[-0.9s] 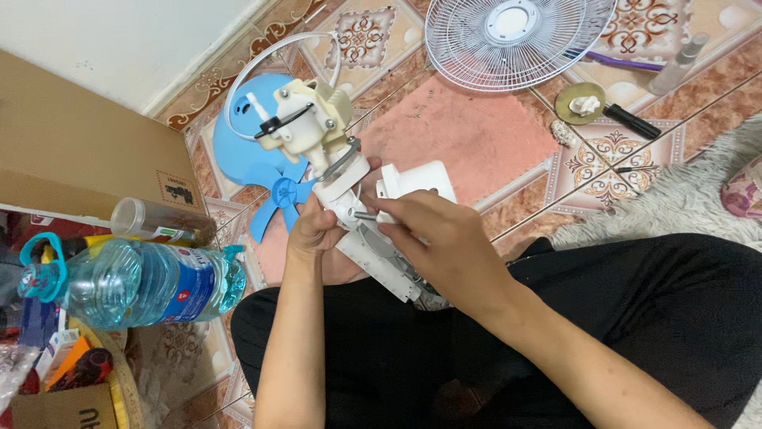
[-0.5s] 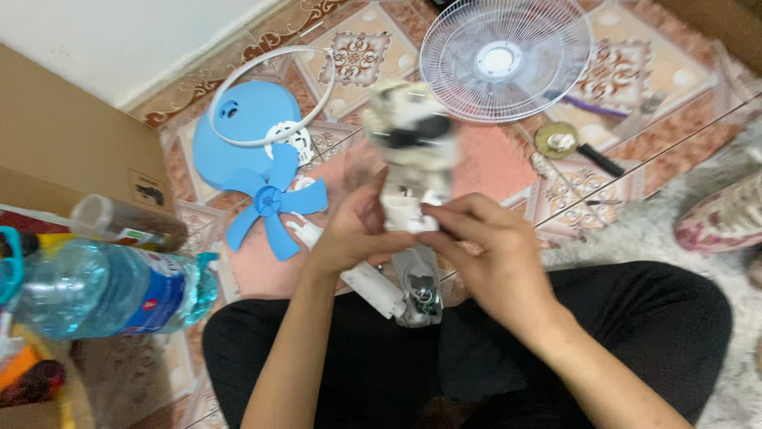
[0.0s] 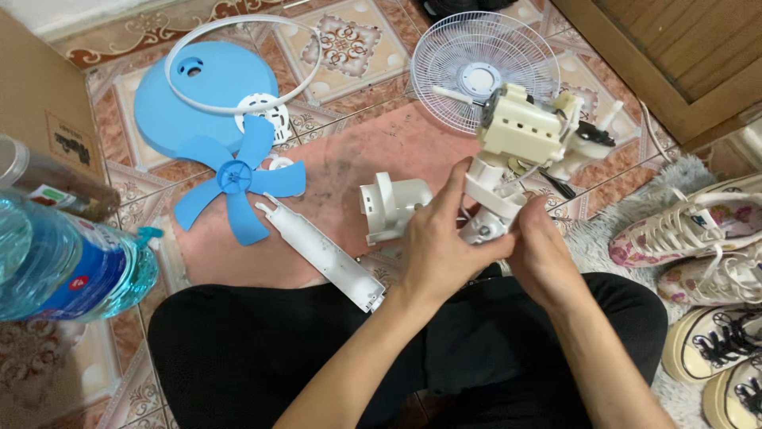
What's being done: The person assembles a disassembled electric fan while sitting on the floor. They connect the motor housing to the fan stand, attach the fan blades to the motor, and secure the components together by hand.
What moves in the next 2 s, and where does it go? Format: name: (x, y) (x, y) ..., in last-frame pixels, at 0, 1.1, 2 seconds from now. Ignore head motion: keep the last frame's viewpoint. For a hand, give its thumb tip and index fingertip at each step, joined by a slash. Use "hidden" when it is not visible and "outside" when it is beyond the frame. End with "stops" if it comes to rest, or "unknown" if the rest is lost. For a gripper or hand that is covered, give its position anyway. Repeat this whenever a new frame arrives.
fan motor assembly with white stand: (510, 155) (559, 169) (555, 169)
left hand: (513, 241)/(471, 164) (417, 251)/(397, 256) (458, 264)/(459, 247)
right hand: (531, 188)/(469, 188) (551, 233)/(524, 191) (554, 241)/(517, 203)

